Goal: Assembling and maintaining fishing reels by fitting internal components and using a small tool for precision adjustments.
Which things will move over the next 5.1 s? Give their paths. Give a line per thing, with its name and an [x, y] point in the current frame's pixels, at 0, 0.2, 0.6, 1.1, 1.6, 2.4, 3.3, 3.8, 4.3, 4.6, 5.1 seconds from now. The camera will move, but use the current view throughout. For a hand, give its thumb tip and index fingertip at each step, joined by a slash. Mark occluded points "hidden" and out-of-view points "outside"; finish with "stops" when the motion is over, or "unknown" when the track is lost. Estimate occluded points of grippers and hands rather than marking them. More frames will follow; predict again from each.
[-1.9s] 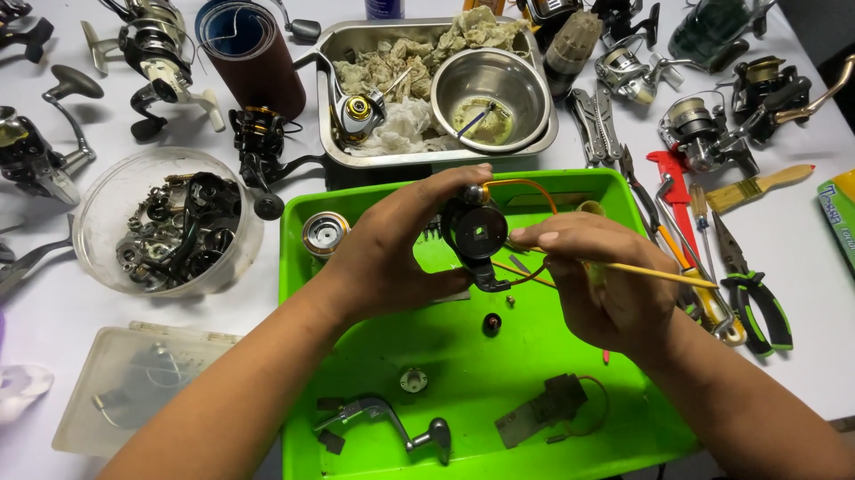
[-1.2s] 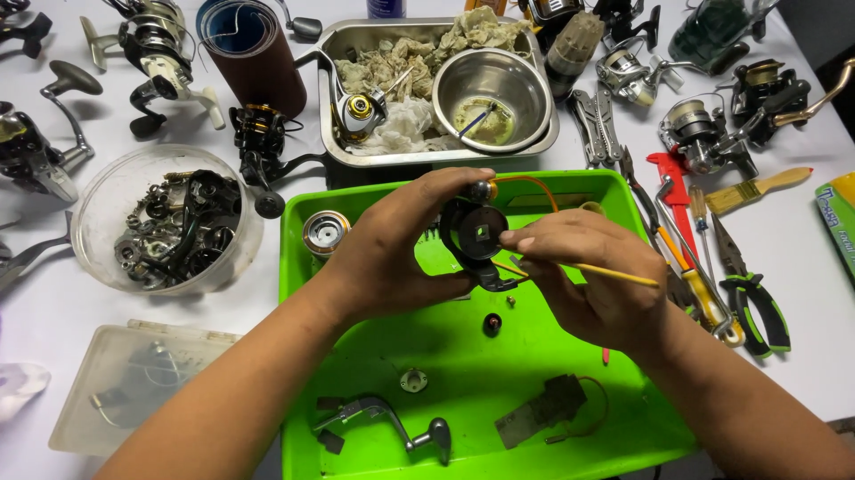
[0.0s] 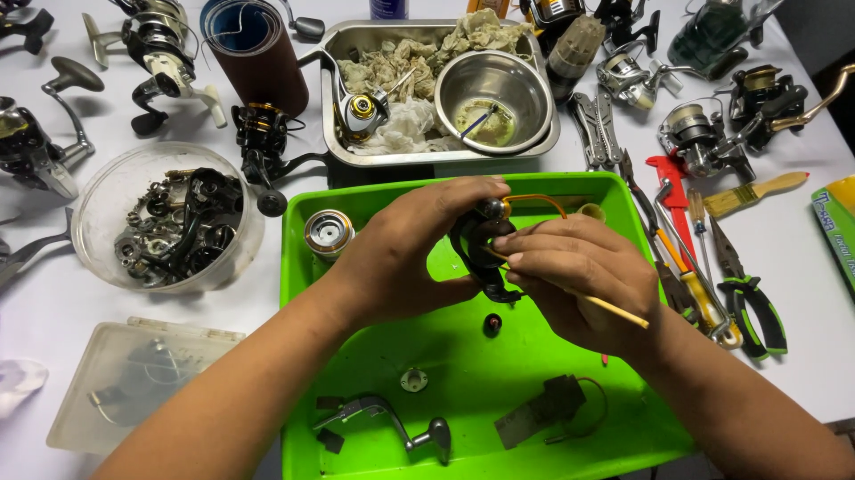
thin yellow-handled brush: [570, 289] [574, 286] [598, 277] [585, 277] [581, 277] [585, 266] [563, 287] [552, 301] [573, 273] [574, 270] [578, 279]
left hand: [481, 280]/[498, 192] [484, 277]/[502, 193] [482, 280]/[500, 193] [484, 279]/[501, 194] [484, 280]/[504, 198] [484, 279]/[494, 192] [484, 278]/[496, 191] [483, 277]/[496, 189] [486, 268]/[499, 185] [488, 269]/[493, 182] [484, 246]/[509, 197]
right hand: [518, 271]/[513, 259] [525, 271]/[518, 263] [547, 252]/[537, 248] [535, 248]/[528, 245] [532, 252]/[522, 245] [540, 250]/[532, 241] [527, 258]/[511, 248] [525, 269]/[509, 258] [534, 253]/[525, 243] stops

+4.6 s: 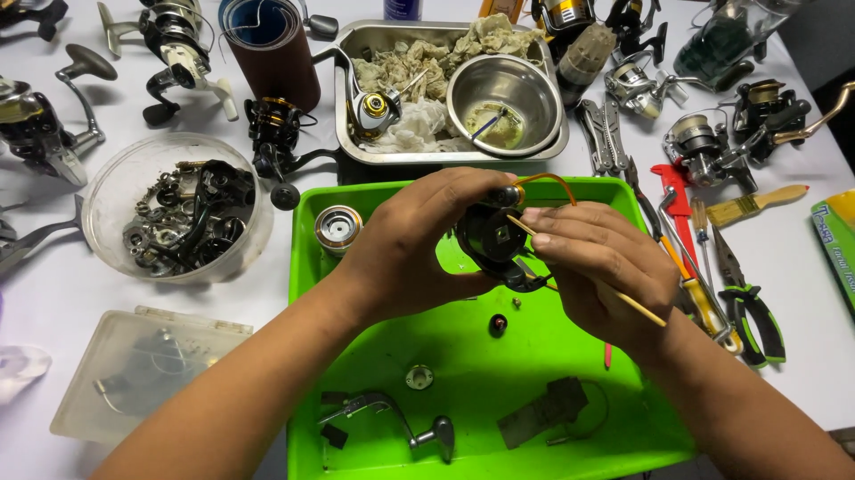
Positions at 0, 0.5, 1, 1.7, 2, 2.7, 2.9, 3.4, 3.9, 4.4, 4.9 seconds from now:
thin yellow-handled brush: [586, 271] [589, 279] [600, 273] [607, 262] [589, 265] [568, 285] [572, 281] [574, 265] [597, 241] [620, 173] [591, 255]
left hand: [498, 268]/[509, 182] [494, 245]/[524, 198] [501, 251]/[527, 192] [475, 270]/[502, 175] [477, 272]/[502, 177] [484, 271]/[503, 183] [483, 270]/[508, 190] [484, 274]/[515, 199] [474, 279]/[513, 185] [485, 274]/[496, 171] [490, 272]/[500, 177]
right hand: [544, 250]/[536, 242] [543, 249]/[540, 241] [551, 244]/[543, 240] [562, 241]/[557, 234] [549, 249]/[544, 242] [541, 258]/[524, 249] [542, 252]/[526, 246] [544, 246]/[528, 241] [551, 227]/[550, 223] [602, 182]/[605, 169] [548, 239]/[549, 237]

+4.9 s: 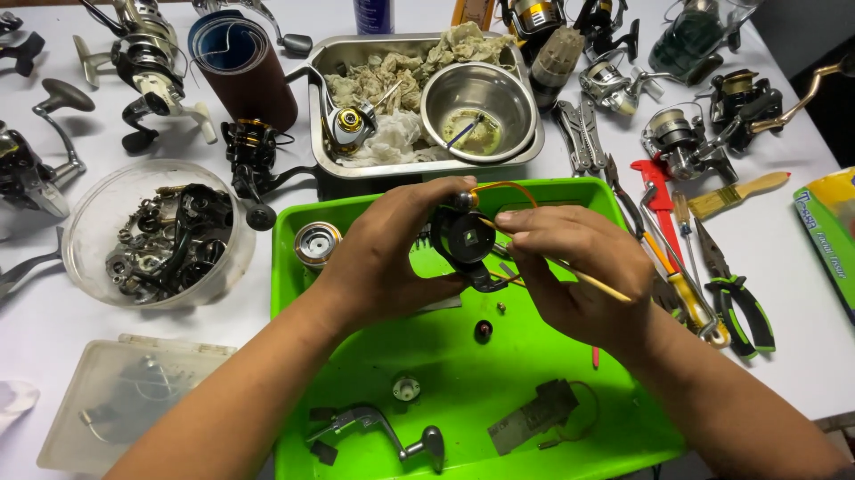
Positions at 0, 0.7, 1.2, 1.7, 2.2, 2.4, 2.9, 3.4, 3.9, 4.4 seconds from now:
black reel rotor with gold bail wire: [465, 237] [466, 240] [471, 249] [466, 240] [441, 196] [435, 196] [460, 219] [466, 218] [458, 222] [460, 226]
thin yellow-handled brush: [557, 260] [555, 271] [546, 278] [567, 277] [657, 288] [563, 291] [552, 281] [567, 252] [556, 274] [540, 289]
left hand: [466, 280]/[466, 187] [464, 286]/[473, 197] [463, 275]/[484, 211] [456, 284]/[479, 196] [459, 239]/[413, 132] [416, 187]/[448, 179] [442, 216]/[472, 217] [454, 229]/[478, 210] [461, 244]/[466, 221] [463, 247]/[460, 234]
right hand: [515, 246]/[516, 244] [514, 252]/[510, 250] [511, 257]/[502, 254] [529, 257]/[526, 252] [589, 263]/[601, 264] [510, 269]/[509, 266] [500, 256]/[495, 248] [514, 243]/[511, 232] [508, 260]/[509, 256] [494, 269]/[494, 267]

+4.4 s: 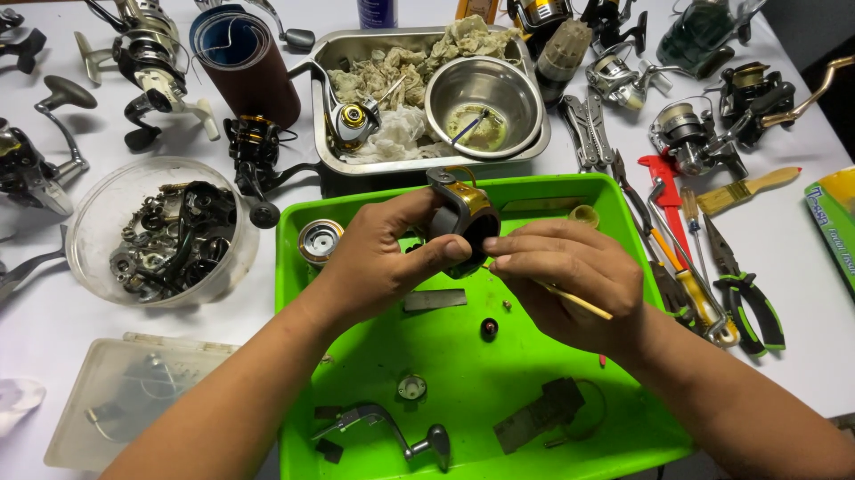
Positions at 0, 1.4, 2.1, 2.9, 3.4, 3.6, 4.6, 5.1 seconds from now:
black reel rotor with gold bail wire: [466, 223] [461, 227] [466, 236] [458, 234] [455, 246] [468, 229] [477, 217] [477, 217]
thin yellow-handled brush: [548, 287] [559, 257] [562, 266] [535, 281] [529, 281] [563, 257] [554, 262] [570, 237]
left hand: [469, 244]/[466, 231] [453, 218]/[474, 215] [463, 230]/[479, 227] [480, 248]/[460, 247] [474, 242]/[468, 253] [461, 225]/[483, 214] [457, 228]/[487, 194] [458, 223]/[486, 195]
right hand: [500, 266]/[501, 264] [516, 248]/[519, 245] [512, 255]/[515, 252] [498, 265]/[490, 265] [492, 266]/[484, 264] [515, 251]/[518, 251] [500, 256]/[502, 253] [519, 239]/[527, 233]

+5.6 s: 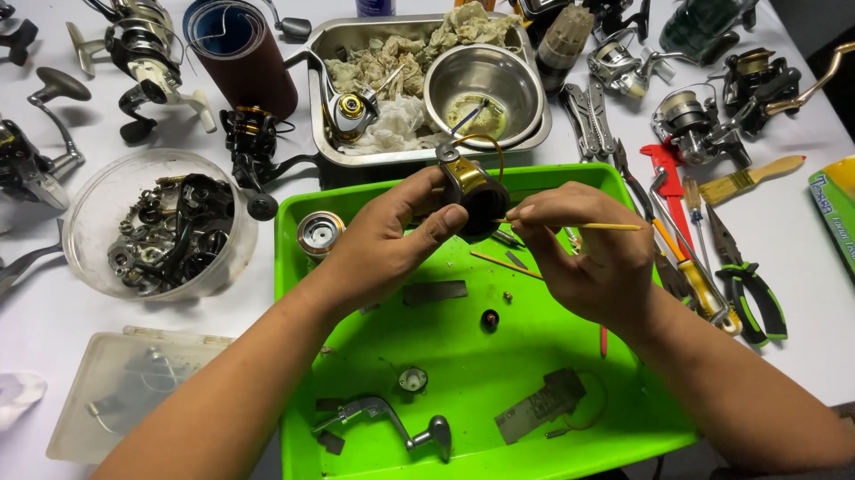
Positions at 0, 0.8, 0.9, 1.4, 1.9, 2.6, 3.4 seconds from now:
black reel rotor with gold bail wire: [474, 200] [480, 211] [482, 213] [478, 220] [476, 221] [478, 201] [470, 209]
thin yellow-handled brush: [568, 225] [555, 199] [549, 199] [537, 214] [575, 225] [568, 184] [536, 191]
left hand: [463, 214]/[479, 184] [475, 247]/[481, 189] [476, 252]/[485, 194] [474, 254]/[486, 199] [472, 255]/[488, 201] [468, 213]/[503, 189] [479, 262]/[459, 140]
right hand: [518, 222]/[523, 216] [533, 205]/[507, 204] [526, 207]/[505, 208] [511, 218]/[502, 213] [539, 208]/[556, 245] [517, 203]/[519, 207] [508, 202]/[503, 232]

